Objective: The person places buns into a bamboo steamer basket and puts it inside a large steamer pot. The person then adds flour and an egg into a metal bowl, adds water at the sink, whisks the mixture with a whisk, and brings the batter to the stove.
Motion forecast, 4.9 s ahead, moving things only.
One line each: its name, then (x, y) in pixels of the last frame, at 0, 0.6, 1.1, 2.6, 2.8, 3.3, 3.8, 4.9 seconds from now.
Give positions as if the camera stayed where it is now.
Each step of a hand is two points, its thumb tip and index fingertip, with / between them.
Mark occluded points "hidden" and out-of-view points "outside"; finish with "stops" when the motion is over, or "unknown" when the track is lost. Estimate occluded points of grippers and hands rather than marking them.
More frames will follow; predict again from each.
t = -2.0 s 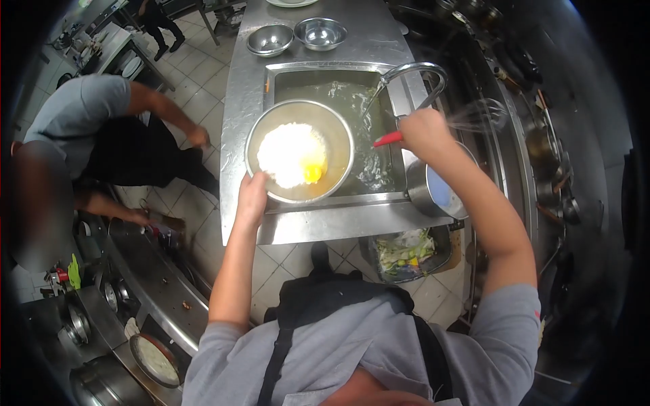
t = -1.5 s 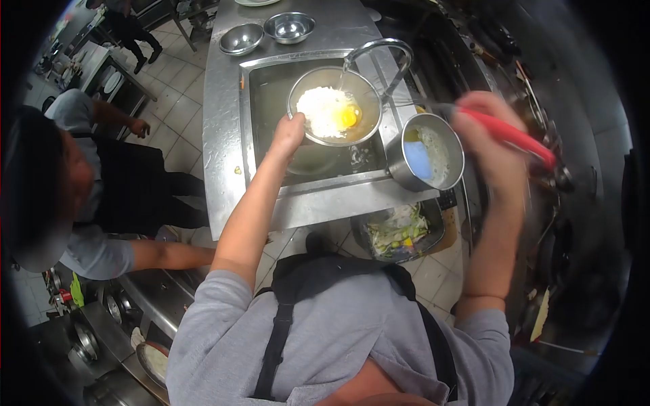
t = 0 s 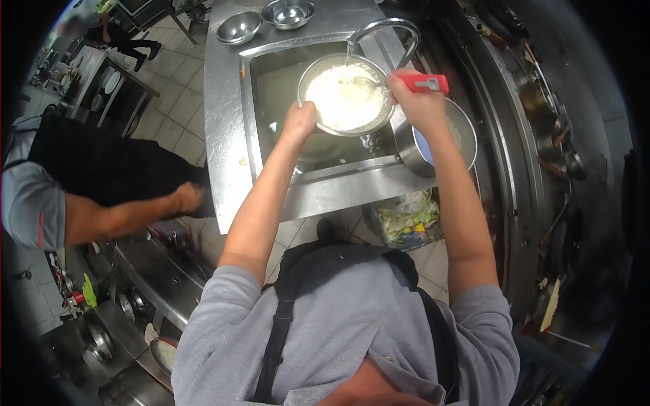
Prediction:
large metal mixing bowl with batter: (346, 94) (335, 95) (318, 108) (308, 139) (309, 141) (305, 142) (302, 143) (302, 136)
red-handled whisk: (398, 83) (377, 93) (361, 105) (347, 104) (349, 102) (357, 115) (363, 116) (338, 160)
left hand: (310, 106)/(315, 103) (303, 109)/(308, 106) (286, 126)/(291, 121) (270, 159)/(278, 155) (272, 160)/(278, 155) (270, 161)/(276, 158) (268, 164)/(275, 160) (266, 153)/(274, 154)
right hand: (384, 83)/(382, 87) (378, 88)/(376, 91) (362, 97)/(360, 99) (349, 100)/(346, 104) (344, 96)/(340, 100) (350, 112)/(350, 114) (356, 114)/(355, 117) (338, 159)/(339, 157)

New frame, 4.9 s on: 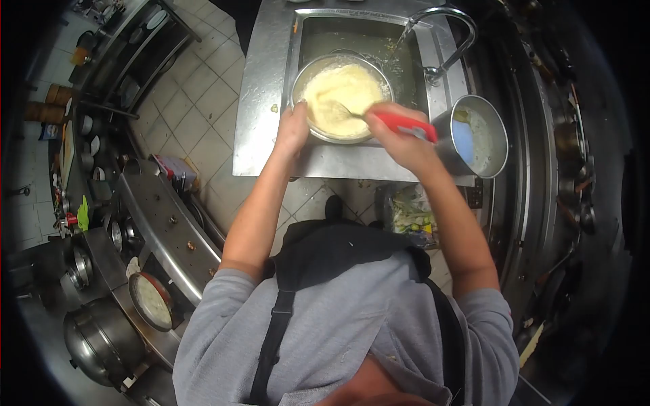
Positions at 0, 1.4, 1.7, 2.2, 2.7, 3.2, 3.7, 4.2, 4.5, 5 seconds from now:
large metal mixing bowl with batter: (342, 97) (354, 101) (347, 98) (352, 102) (355, 104) (350, 103) (348, 100) (340, 100) (341, 104) (334, 98)
red-handled whisk: (378, 119) (409, 87) (403, 96) (415, 81) (397, 90) (407, 97) (407, 83) (386, 85) (382, 70) (409, 95)
right hand: (379, 117)/(379, 117) (415, 85)/(408, 87) (418, 82)/(412, 86) (413, 72)/(405, 76) (404, 81)/(397, 84) (403, 97)/(399, 99) (413, 76)/(404, 76) (400, 75)/(392, 79) (384, 62)/(382, 65) (409, 84)/(406, 88)

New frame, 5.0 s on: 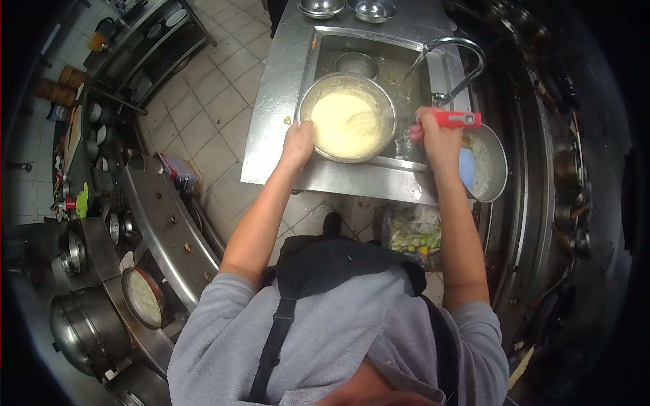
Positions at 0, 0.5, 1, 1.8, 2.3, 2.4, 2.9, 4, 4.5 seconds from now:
large metal mixing bowl with batter: (346, 117) (335, 120) (270, 133) (266, 129) (266, 131) (269, 130) (269, 132) (269, 141) (269, 141)
red-handled whisk: (418, 120) (406, 111) (320, 93) (297, 106) (306, 101) (298, 96) (265, 112) (294, 104) (377, 105)
left hand: (309, 122)/(314, 124) (297, 125)/(304, 125) (236, 142)/(245, 145) (227, 136)/(228, 131) (228, 135)/(232, 132) (229, 134)/(233, 132) (231, 137)/(234, 133) (231, 145)/(232, 142) (227, 107)/(210, 97)
right hand: (419, 109)/(416, 112) (399, 103)/(398, 105) (309, 91)/(312, 96) (302, 91)/(301, 95) (303, 84)/(301, 90) (295, 91)/(294, 95) (258, 100)/(268, 98) (286, 97)/(290, 98) (383, 108)/(381, 98)

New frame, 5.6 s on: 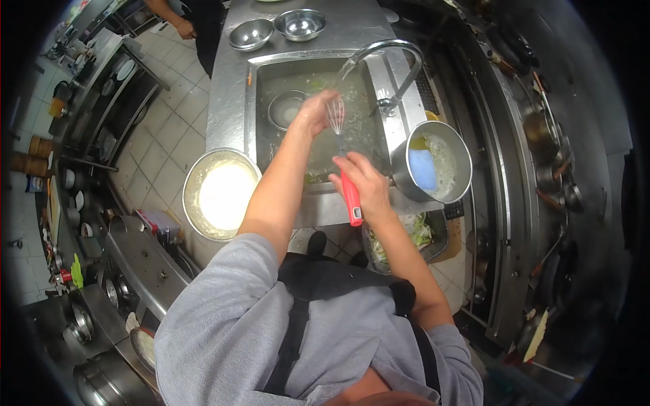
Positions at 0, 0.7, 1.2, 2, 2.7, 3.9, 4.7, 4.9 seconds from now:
large metal mixing bowl with batter: (223, 194) (223, 194) (223, 194) (223, 194) (218, 202) (145, 374) (157, 371) (162, 373)
red-handled whisk: (344, 162) (352, 155) (349, 161) (403, 250) (391, 243) (76, 243) (65, 244) (61, 240)
left hand: (333, 87)/(341, 97) (333, 84)/(337, 89) (347, 91)/(351, 101) (359, 146)/(350, 147) (198, 224)/(208, 227) (160, 395)/(165, 390) (161, 387)/(169, 386) (165, 389)/(173, 388)
right hand: (340, 177)/(344, 159) (350, 168)/(350, 154) (342, 176)/(346, 163) (390, 238)/(392, 225) (378, 224)/(378, 208) (65, 258)/(68, 257) (64, 253)/(63, 248) (69, 250)/(68, 245)

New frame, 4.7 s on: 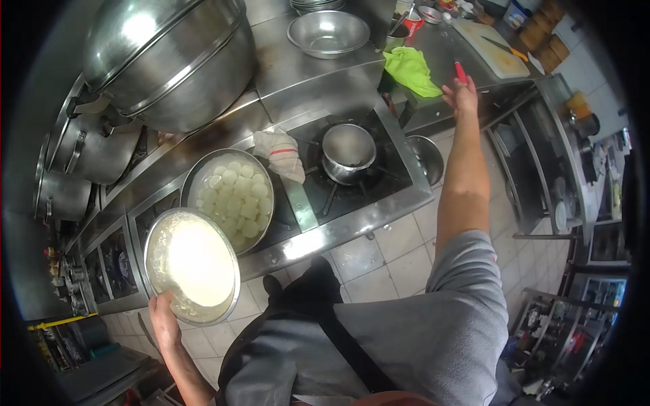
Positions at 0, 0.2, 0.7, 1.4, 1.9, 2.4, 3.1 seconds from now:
large metal mixing bowl with batter: (192, 266) (189, 267) (175, 285) (147, 328) (126, 337) (98, 315) (89, 286)
small metal bowl with seafood pieces: (348, 149) (348, 149) (350, 147) (288, 134) (123, 315) (102, 308) (95, 297)
left hand: (165, 293)/(169, 287) (165, 294)/(168, 290) (154, 315)/(159, 310) (139, 358)/(146, 356) (123, 360)/(129, 360) (96, 334)/(101, 333) (84, 301)/(88, 301)
right hand: (456, 79)/(461, 76) (455, 91)/(459, 89) (374, 148)/(382, 154) (322, 128)/(325, 125) (119, 312)/(122, 312) (97, 302)/(99, 302) (95, 296)/(97, 297)

